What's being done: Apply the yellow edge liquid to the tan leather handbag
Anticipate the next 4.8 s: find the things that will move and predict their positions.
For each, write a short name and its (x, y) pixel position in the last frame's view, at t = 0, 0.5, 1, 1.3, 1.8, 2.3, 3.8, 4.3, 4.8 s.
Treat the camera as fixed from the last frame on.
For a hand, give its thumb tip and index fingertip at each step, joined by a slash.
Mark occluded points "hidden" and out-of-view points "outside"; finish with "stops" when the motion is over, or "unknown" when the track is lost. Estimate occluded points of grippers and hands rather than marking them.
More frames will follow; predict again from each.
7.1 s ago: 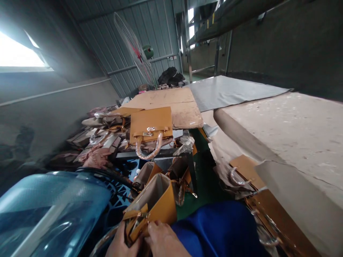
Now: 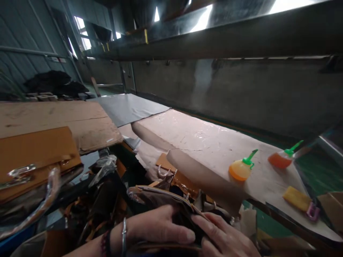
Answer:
tan leather handbag with brown lining: (180, 218) (187, 207) (204, 200) (183, 200) (190, 182) (203, 180) (202, 136) (198, 159) (203, 165)
left hand: (198, 244)/(208, 221) (169, 195)/(174, 191) (187, 183)/(181, 189) (186, 204)/(184, 190) (192, 188)/(191, 160) (196, 170)/(200, 159) (199, 134)/(199, 135) (209, 136)/(199, 139) (223, 149)/(221, 149)
right hand: (210, 239)/(202, 242) (231, 237)/(227, 237) (224, 216)/(225, 202) (189, 192)/(186, 193) (203, 167)/(194, 170) (216, 154)/(209, 160) unknown

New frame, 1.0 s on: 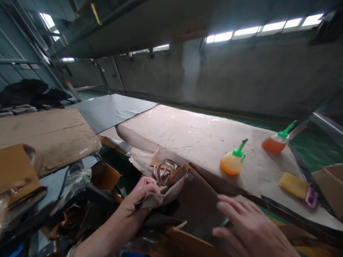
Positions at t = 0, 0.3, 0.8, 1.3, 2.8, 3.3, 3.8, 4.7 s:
tan leather handbag with brown lining: (188, 211) (164, 213) (171, 190) (186, 185) (187, 131) (181, 160) (191, 163) (189, 170)
yellow squeeze bottle with green nozzle: (232, 163) (232, 163) (232, 163) (232, 163) (232, 163) (232, 163) (234, 164) (257, 171)
left hand: (161, 197)/(159, 202) (163, 222)/(164, 201) (175, 196)/(172, 163) (177, 174)/(182, 159) (182, 130)/(183, 130) (191, 131)/(182, 136) (211, 143)/(209, 142) (209, 142)/(205, 142)
right hand: (214, 223)/(213, 206) (174, 199)/(171, 201) (185, 169)/(176, 173) (198, 153)/(192, 159) unknown

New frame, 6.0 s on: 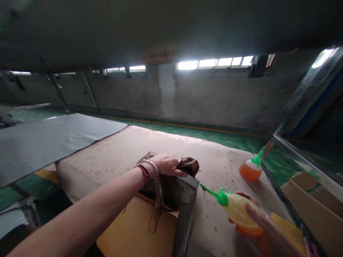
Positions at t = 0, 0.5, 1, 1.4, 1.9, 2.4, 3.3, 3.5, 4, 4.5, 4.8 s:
yellow squeeze bottle with green nozzle: (242, 213) (231, 195) (227, 187) (224, 187) (221, 179) (217, 180) (221, 182) (220, 179) (220, 179) (220, 182) (221, 182)
left hand: (186, 174)/(175, 168) (180, 172)/(176, 168) stops
right hand: (244, 200)/(234, 195) (236, 193)/(234, 184) (228, 191)/(236, 178) (223, 190)/(231, 181) (222, 187)/(228, 181) (220, 187)/(225, 180) (222, 189)/(227, 181) (220, 186)/(225, 179) (221, 187)/(226, 180) (220, 190)/(226, 182) (221, 190)/(226, 183)

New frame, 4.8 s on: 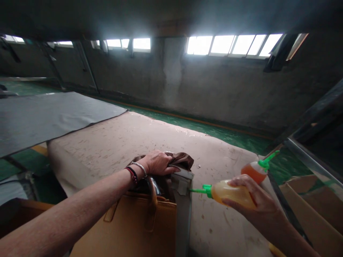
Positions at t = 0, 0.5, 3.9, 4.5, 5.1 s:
tan leather handbag with brown lining: (146, 217) (143, 220) (145, 205) (141, 189) (148, 176)
yellow squeeze bottle with green nozzle: (233, 195) (236, 206) outside (278, 244) (245, 217)
right hand: (224, 196)/(230, 188) (226, 210)/(231, 198) outside/(291, 242) (264, 247)/(272, 218) (234, 216)/(240, 199)

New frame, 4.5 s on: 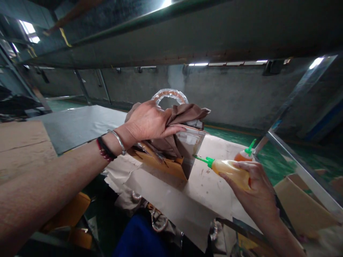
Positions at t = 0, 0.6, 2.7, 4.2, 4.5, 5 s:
tan leather handbag with brown lining: (166, 148) (168, 146) (160, 161) (162, 179) (162, 181) (161, 182)
yellow squeeze bottle with green nozzle: (232, 173) (222, 171) (213, 175) (210, 199) (211, 206) (210, 197)
left hand: (184, 131)/(165, 117) (182, 130)/(166, 117) (174, 154)/(163, 139) (156, 181)/(151, 168) (154, 183)/(152, 170) (155, 185)/(153, 170)
right hand: (224, 173)/(231, 165) (215, 169)/(221, 164) (210, 174)/(214, 169) (207, 194)/(211, 189) (207, 200)/(211, 193) (205, 203)/(210, 197)

